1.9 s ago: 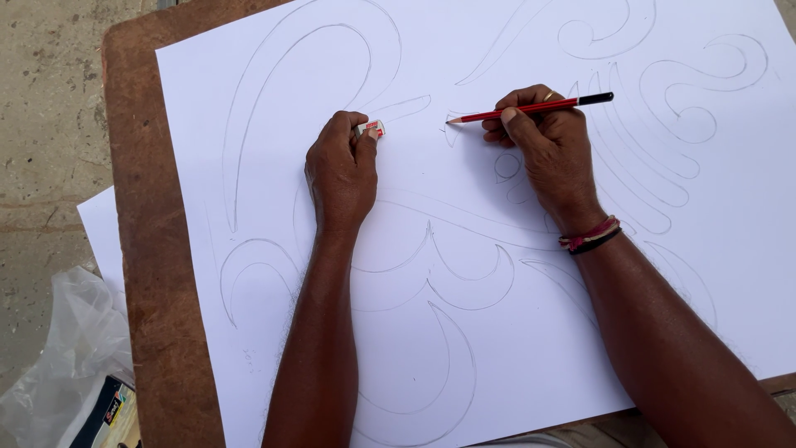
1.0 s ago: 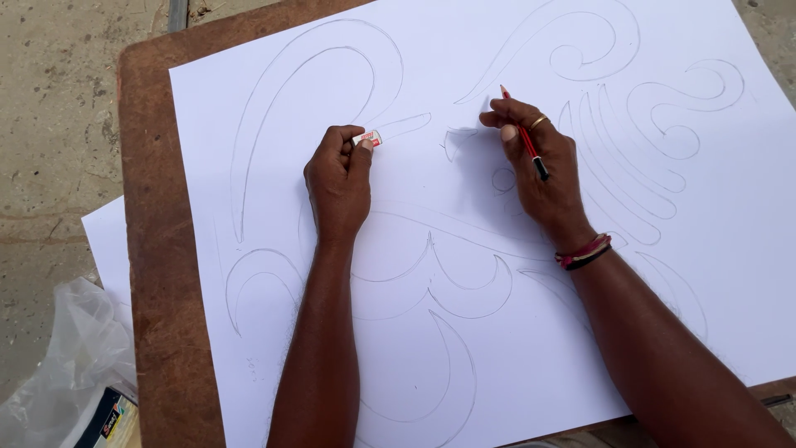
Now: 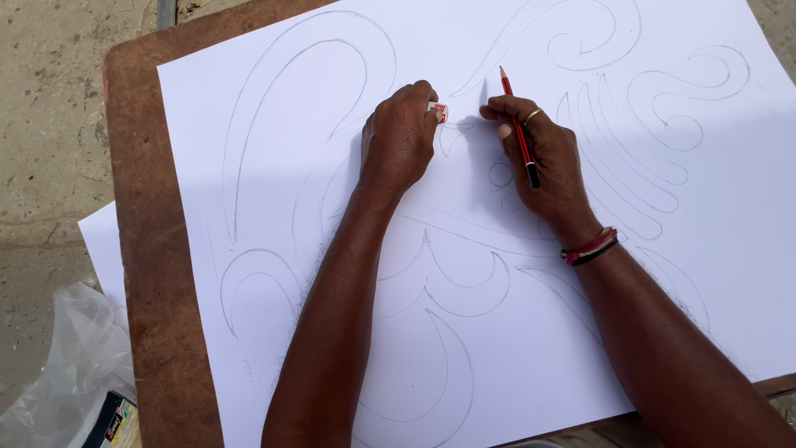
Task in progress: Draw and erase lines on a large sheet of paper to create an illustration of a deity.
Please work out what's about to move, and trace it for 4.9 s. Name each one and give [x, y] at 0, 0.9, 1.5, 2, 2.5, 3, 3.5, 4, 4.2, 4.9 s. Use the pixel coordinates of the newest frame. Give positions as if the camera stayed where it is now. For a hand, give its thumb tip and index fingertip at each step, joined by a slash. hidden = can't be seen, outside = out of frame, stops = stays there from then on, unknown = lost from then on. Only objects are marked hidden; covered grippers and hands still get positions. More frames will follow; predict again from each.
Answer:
red pencil with black end: [519, 128] [528, 126] [545, 117] [543, 118] [535, 120] [538, 117] [536, 116] [511, 110] stops
small white and red eraser: [438, 112] [466, 119] [383, 113] [354, 141] [357, 142] [359, 143] [360, 144] [363, 146] stops
left hand: [431, 117]/[429, 112] [465, 120]/[456, 121] [385, 121]/[385, 122] [350, 145]/[349, 139] [354, 148]/[352, 140] [354, 149]/[352, 141] stops
right hand: [501, 125]/[493, 105] [512, 119]/[505, 96] [528, 107]/[517, 84] [513, 116]/[506, 117] [506, 119]/[498, 118] [510, 116]/[502, 117] [508, 115]/[500, 113] [485, 112]/[478, 113] stops

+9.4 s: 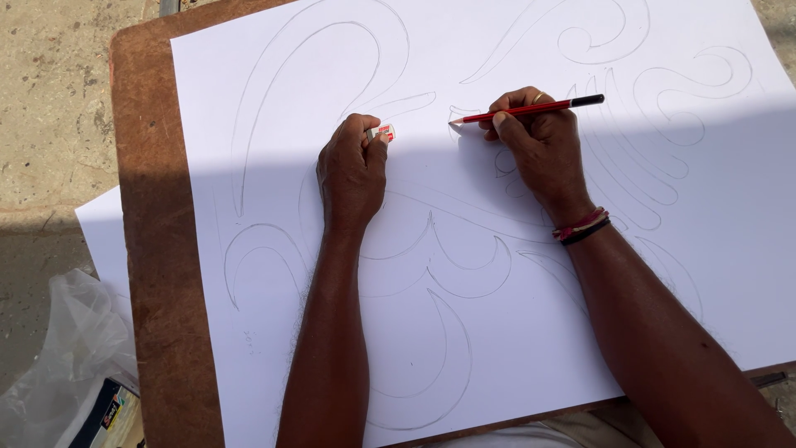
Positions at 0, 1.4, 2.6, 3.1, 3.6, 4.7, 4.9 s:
red pencil with black end: [527, 111] hidden outside outside outside [621, 383] [637, 406]
small white and red eraser: [383, 133] [244, 202] [386, 389] [322, 289] [328, 234] [518, 338] [458, 320]
large white sheet with deity sketch: [463, 202] [505, 193] [543, 214] [569, 187] [563, 183] [574, 177] [566, 169]
left hand: [376, 136]/[376, 130] [234, 200]/[240, 206] [379, 393]/[390, 381] [309, 287]/[318, 284] [320, 229]/[332, 228] [499, 322]/[508, 324] [454, 320]/[463, 317]

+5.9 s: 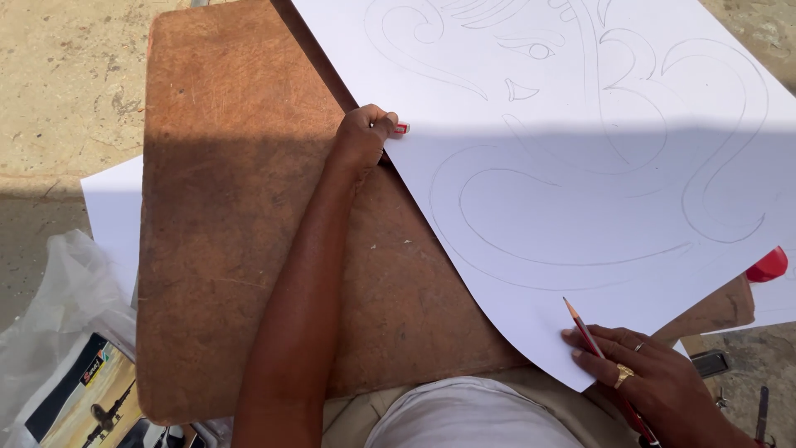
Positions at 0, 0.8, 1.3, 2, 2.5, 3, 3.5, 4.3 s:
red pencil with black end: [609, 372] [536, 172] [537, 153] [532, 150] [532, 147] [518, 157] [492, 158] [492, 156]
small white and red eraser: [400, 128] [385, 122] [397, 242] [397, 247] [400, 248] [401, 247] [404, 249] [408, 248]
large white sheet with deity sketch: [572, 118] [570, 161] [586, 168] [587, 175] stops
left hand: [393, 112]/[397, 129] [382, 116]/[372, 126] [388, 241]/[390, 233] [398, 248]/[398, 240] [401, 249]/[399, 242] [401, 251]/[400, 242] [404, 253]/[402, 242] [407, 250]/[406, 244]
right hand: [594, 382]/[563, 344] [507, 182]/[489, 162] [515, 147]/[508, 142] [511, 148]/[502, 147] [512, 145]/[503, 144] [498, 157]/[489, 156] [473, 159]/[463, 159] [473, 156]/[464, 156]

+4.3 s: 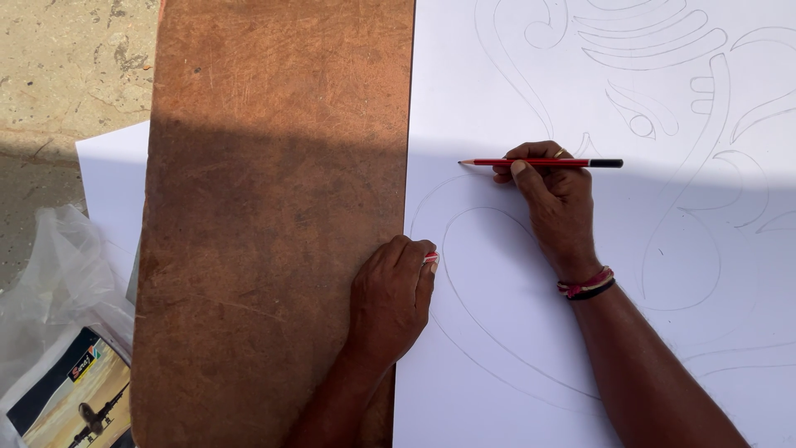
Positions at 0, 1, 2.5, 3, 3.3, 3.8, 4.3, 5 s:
red pencil with black end: [541, 163] [519, 126] [509, 90] [507, 67] [508, 60] [507, 61] [519, 54] [541, 59]
right hand: [518, 160]/[508, 158] [498, 126]/[489, 128] [489, 93]/[480, 99] [487, 68]/[479, 71] [487, 59]/[479, 65] [487, 60]/[478, 64] [501, 53]/[490, 57] [523, 57]/[514, 56]

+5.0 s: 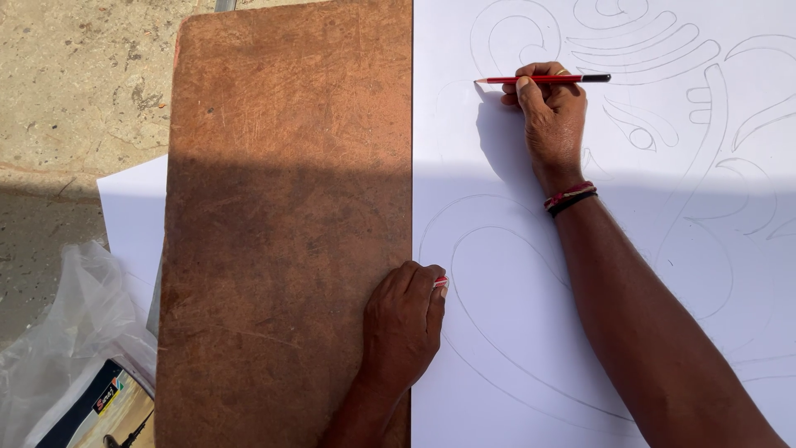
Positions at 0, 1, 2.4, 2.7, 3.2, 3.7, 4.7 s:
red pencil with black end: [542, 80] [566, 98] [569, 105] [562, 92] [547, 80] [527, 76] [511, 87]
right hand: [524, 78]/[515, 77] [545, 98]/[536, 95] [549, 105]/[539, 103] [542, 91]/[534, 90] [529, 79]/[519, 79] [509, 75]/[500, 77] [491, 91]/[484, 91]

